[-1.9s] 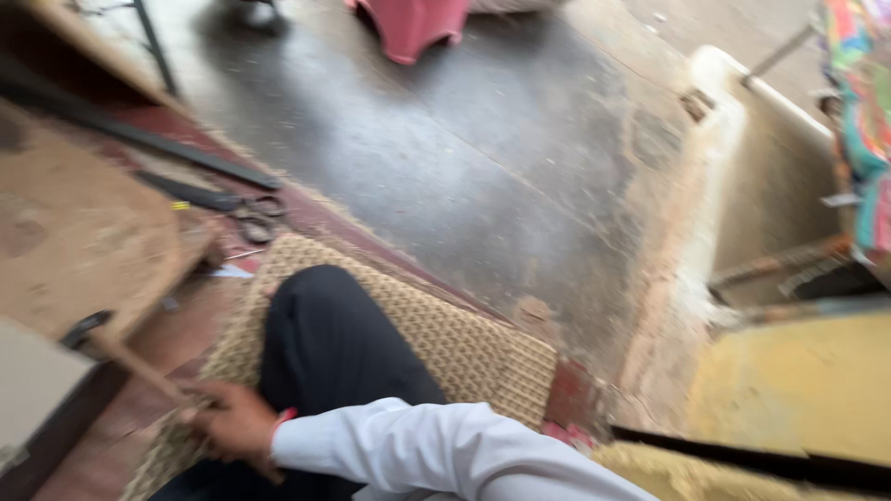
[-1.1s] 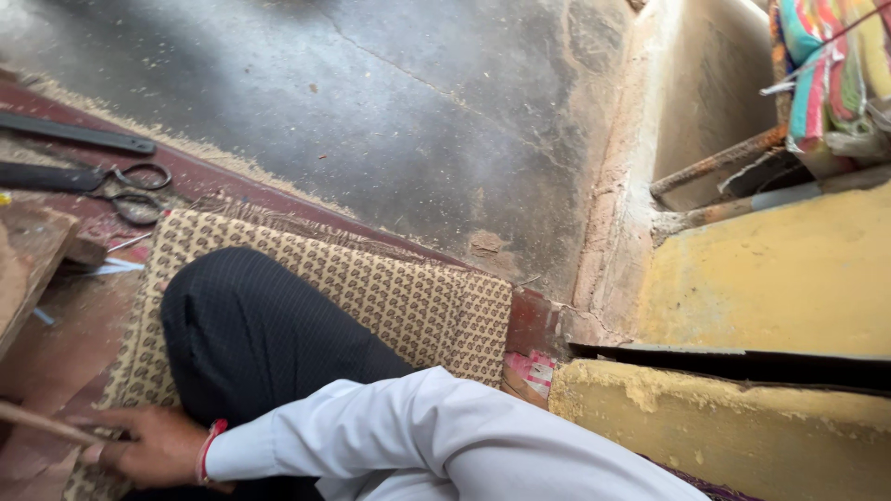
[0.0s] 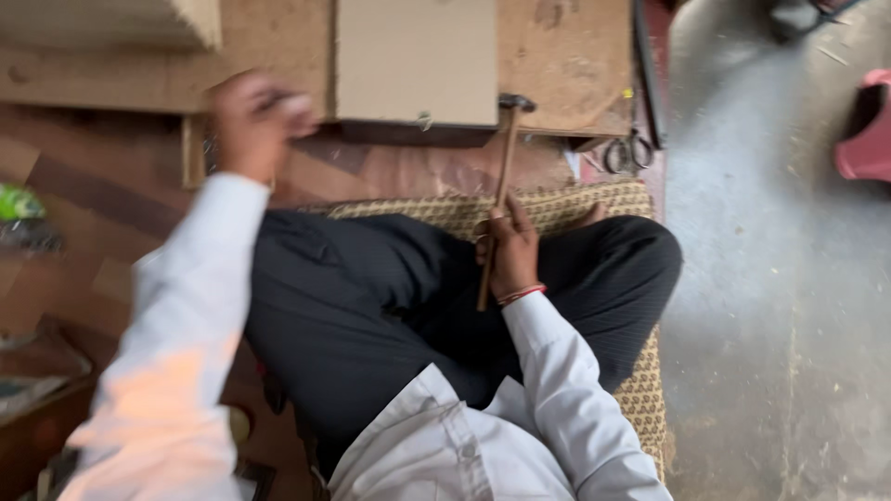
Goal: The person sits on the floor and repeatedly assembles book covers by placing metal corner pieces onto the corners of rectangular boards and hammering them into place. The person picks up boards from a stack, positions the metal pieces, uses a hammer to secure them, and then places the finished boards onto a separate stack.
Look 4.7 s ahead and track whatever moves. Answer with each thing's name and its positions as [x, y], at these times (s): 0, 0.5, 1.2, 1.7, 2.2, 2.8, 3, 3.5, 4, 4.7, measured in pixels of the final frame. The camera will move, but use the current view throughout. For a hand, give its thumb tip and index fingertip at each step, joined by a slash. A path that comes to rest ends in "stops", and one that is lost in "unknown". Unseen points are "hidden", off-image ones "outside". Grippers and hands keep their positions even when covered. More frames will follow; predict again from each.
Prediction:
wooden-handled hammer: [503, 181] [504, 181] [509, 180] [467, 169] [487, 160] [484, 156] [465, 171] [503, 157] [477, 178] [458, 173]
tan rectangular board: [418, 49] [418, 49] [418, 49] [418, 49] [418, 49] [418, 49] [418, 49] [418, 49] [413, 84] [407, 76]
left hand: [295, 111]/[292, 105] [414, 111]/[417, 114] [418, 114]/[421, 114] [422, 110]/[425, 111] [423, 111]/[425, 116] [420, 103]/[423, 101] [417, 104]/[421, 102] [422, 102]/[422, 105] [407, 104]/[408, 125] [412, 105]/[413, 123]
right hand: [494, 215]/[502, 192] [493, 215]/[499, 191] [492, 222]/[502, 200] [483, 234]/[483, 194] [494, 229]/[498, 194] [491, 225]/[499, 191] [487, 227]/[494, 192] [496, 227]/[511, 189] [479, 235]/[490, 198] [491, 227]/[492, 195]

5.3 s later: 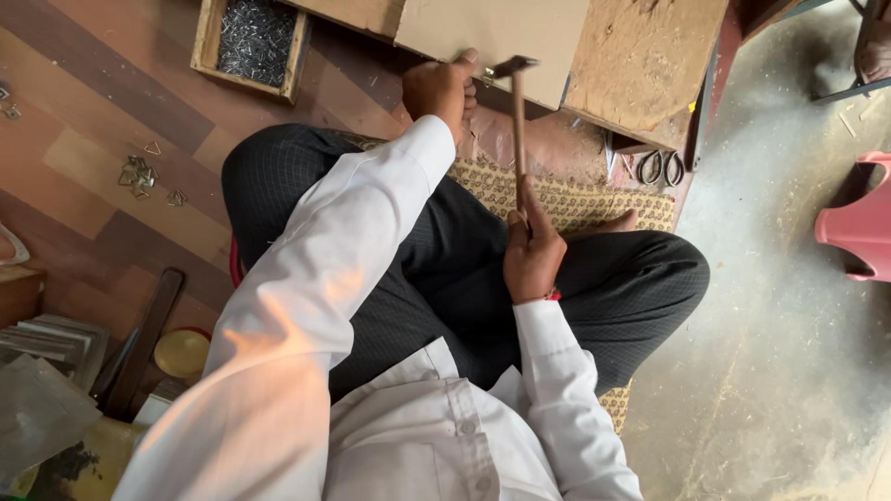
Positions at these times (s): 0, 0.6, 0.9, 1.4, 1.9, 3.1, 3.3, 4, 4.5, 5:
wooden-handled hammer: [519, 150] [512, 149] [519, 144] [554, 148] [568, 169] [547, 125] [526, 118] [551, 100] [590, 130] [562, 175]
tan rectangular board: [494, 22] [496, 18] [498, 11] [498, 14] outside outside outside [500, 3] outside outside
small metal hanger clip: [487, 75] [487, 75] [487, 75] [487, 75] [487, 75] [487, 75] [487, 75] [487, 75] [478, 58] [507, 62]
left hand: [473, 52]/[469, 75] [472, 55]/[463, 78] [474, 53]/[463, 77] [482, 53]/[473, 80] [453, 55]/[449, 57] [458, 19]/outside [458, 29]/outside [458, 23]/outside outside outside
right hand: [529, 213]/[546, 179] [524, 217]/[535, 181] [522, 213]/[536, 178] [530, 212]/[551, 179] [522, 194]/[544, 170] [526, 197]/[551, 161] [524, 194]/[540, 159] [542, 195]/[555, 156] [567, 180]/[583, 149] [569, 174]/[594, 160]

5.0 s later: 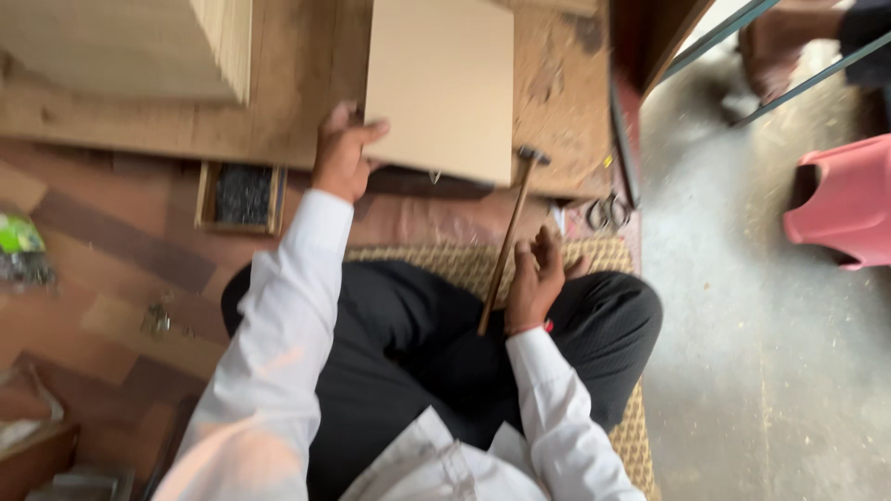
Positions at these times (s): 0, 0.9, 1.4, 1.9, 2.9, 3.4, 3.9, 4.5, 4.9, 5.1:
tan rectangular board: [441, 86] [472, 175] [470, 157] [510, 191] [485, 160] outside outside stops
small metal hanger clip: [434, 177] [361, 205] hidden hidden hidden hidden hidden hidden hidden hidden
tan rectangular board: [97, 21] [97, 21] [97, 21] [97, 21] [97, 21] [97, 21] [97, 21] outside outside outside
left hand: [386, 123]/[374, 101] [337, 85]/[384, 98] [353, 92]/[363, 125] [537, 311]/[510, 273] [397, 134]/[416, 143] [365, 118]/[371, 123] [391, 129]/[395, 128] [404, 124]/[405, 123] [400, 109]/[403, 109] [391, 105]/[393, 106]
right hand: [522, 244]/[541, 227] [551, 222]/[541, 219] [548, 226]/[540, 216] [585, 217]/[567, 200] [547, 223]/[536, 214] outside [452, 64]/[452, 47] outside outside outside

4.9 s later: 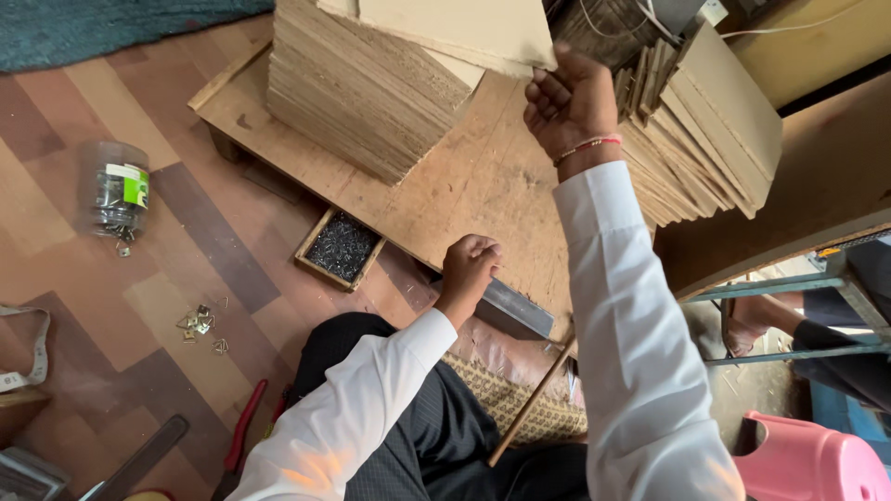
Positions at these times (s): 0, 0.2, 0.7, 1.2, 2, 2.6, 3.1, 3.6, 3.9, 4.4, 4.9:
tan rectangular board: [459, 21] [457, 17] [640, 191] [627, 223] [587, 255] [537, 232] [512, 260] [518, 264] [520, 251] [513, 268] [513, 268]
left hand: [498, 249]/[498, 249] [494, 243]/[493, 243] [491, 235]/[505, 220] [498, 267]/[500, 247] [533, 331]/[549, 334] [458, 259]/[449, 238] [444, 286]/[452, 246] [454, 272]/[463, 254] [466, 262]/[467, 256] [212, 295]/[219, 270] [194, 300]/[191, 295]
right hand: [562, 46]/[548, 61] [555, 47]/[548, 59] [641, 313]/[638, 311] [629, 345]/[627, 336] [456, 265]/[474, 265] [562, 309]/[565, 294] [521, 336]/[532, 315] [522, 327]/[533, 319] [525, 322]/[534, 315] [516, 337]/[525, 324] [474, 362]/[479, 347]

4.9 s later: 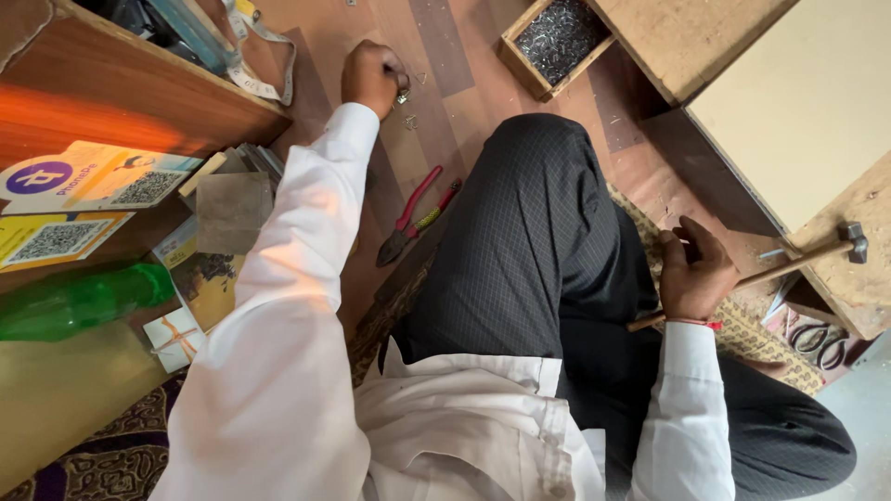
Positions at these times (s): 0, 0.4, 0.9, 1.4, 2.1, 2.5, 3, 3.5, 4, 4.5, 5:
small metal hanger clip: hidden [423, 54] hidden hidden [649, 149] [699, 254] [690, 274] [682, 273] [680, 276] [670, 275] [679, 289]
left hand: [407, 73]/[406, 67] [415, 59]/[411, 52] [424, 88]/[427, 82] [417, 73]/[424, 66] [630, 149]/[634, 139] [702, 248]/[712, 233] [690, 266]/[704, 267] [669, 261]/[693, 253] [678, 266]/[691, 247] [673, 264]/[682, 257] [668, 278]/[674, 275]
right hand: [668, 234]/[684, 219] [661, 233]/[677, 219] [657, 233]/[674, 220] [657, 235]/[673, 222] [677, 226]/[693, 206] [713, 266]/[731, 241] [701, 287]/[713, 276] [694, 287]/[705, 282] [684, 284]/[694, 283] [685, 288]/[693, 282] [691, 295]/[713, 300]

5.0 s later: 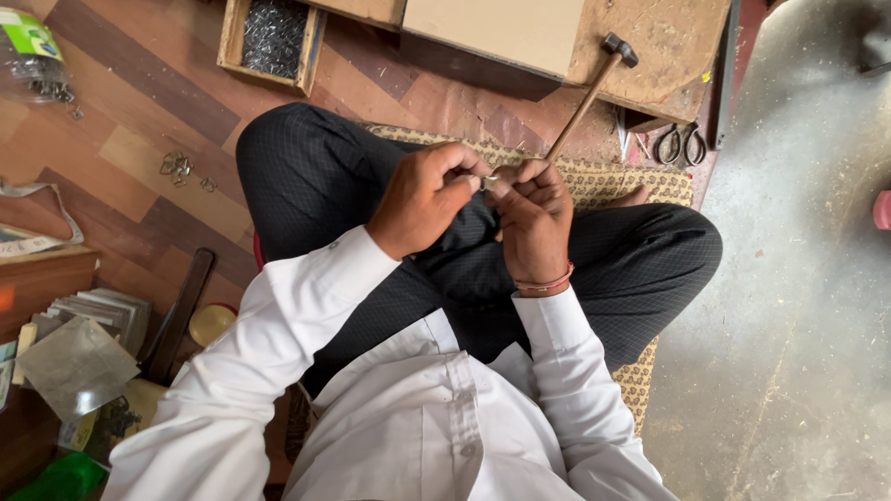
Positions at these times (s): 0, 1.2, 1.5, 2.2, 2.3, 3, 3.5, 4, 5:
small metal hanger clip: [489, 182] [488, 176] [493, 170] [489, 103] [495, 87] [493, 56] [494, 56] [494, 56] [485, 61]
left hand: [474, 179]/[478, 173] [479, 172]/[480, 170] [482, 171]/[483, 171] [480, 112]/[483, 111] [467, 99]/[467, 90] [284, 69]/[294, 65] [279, 34]/[281, 31] [415, 17]/[424, 17] [477, 40]/[484, 44]
right hand: [501, 180]/[519, 174] [509, 179]/[490, 180] [496, 173]/[490, 172] [496, 110]/[484, 104] [498, 97]/[490, 95] [500, 62]/[496, 67] stops

